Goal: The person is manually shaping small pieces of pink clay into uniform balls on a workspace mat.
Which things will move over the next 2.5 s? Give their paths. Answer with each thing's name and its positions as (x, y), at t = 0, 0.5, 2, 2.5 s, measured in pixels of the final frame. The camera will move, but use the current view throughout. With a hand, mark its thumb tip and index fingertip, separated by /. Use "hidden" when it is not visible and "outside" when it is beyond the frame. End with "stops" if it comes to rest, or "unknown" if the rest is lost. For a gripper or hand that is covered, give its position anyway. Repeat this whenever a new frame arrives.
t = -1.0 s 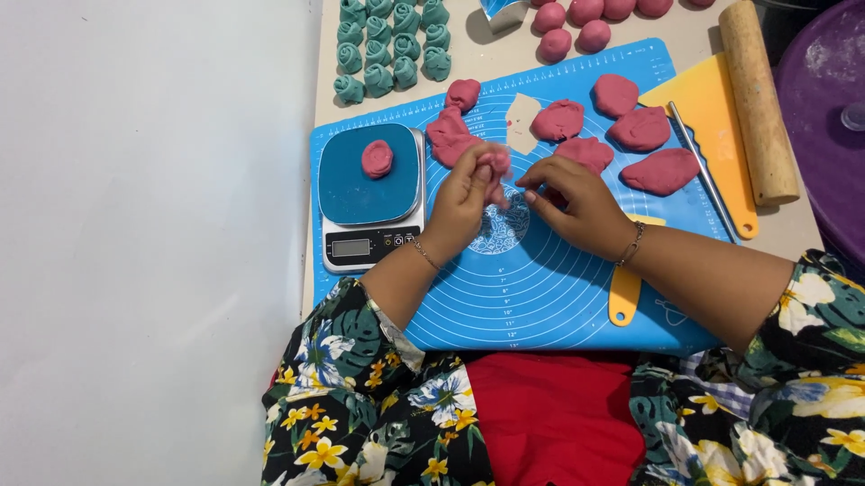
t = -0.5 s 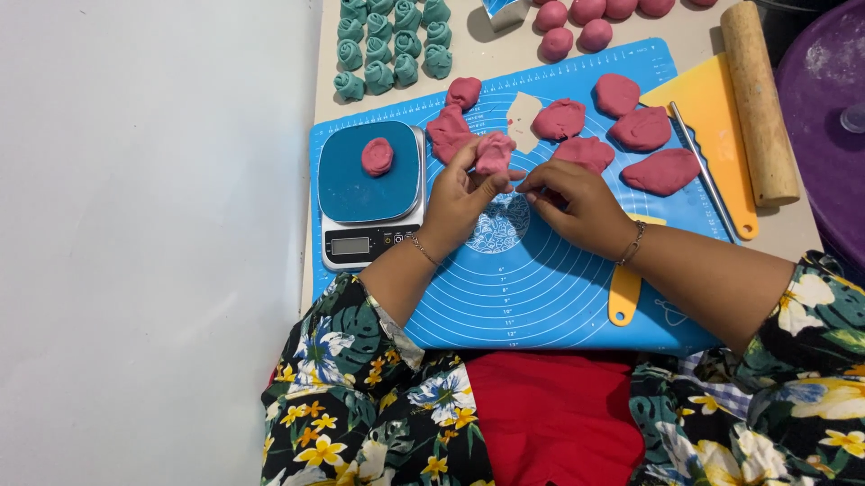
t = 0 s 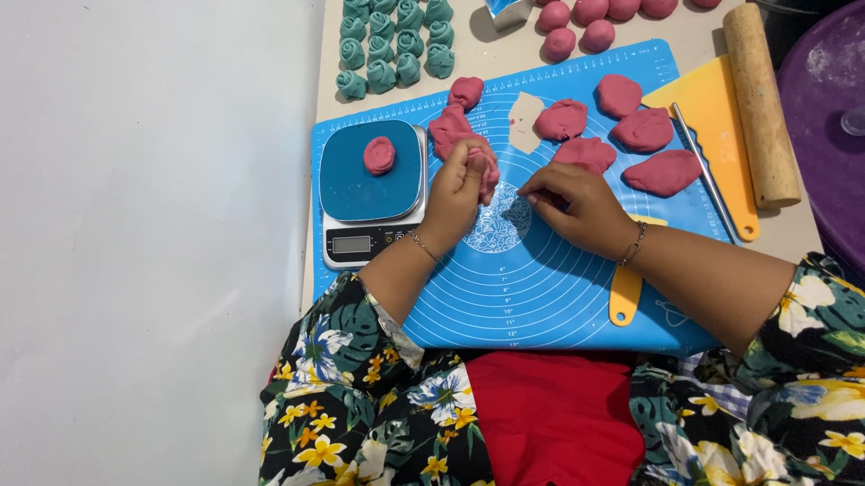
small pink clay piece: (484, 170) (489, 163) (471, 169) (530, 190)
left hand: (481, 152)/(495, 157) (495, 164)/(500, 133) (488, 158)/(491, 166) (536, 208)/(501, 129)
right hand: (530, 197)/(520, 192) (531, 198)/(520, 193) (528, 201)/(515, 196) (543, 203)/(529, 144)

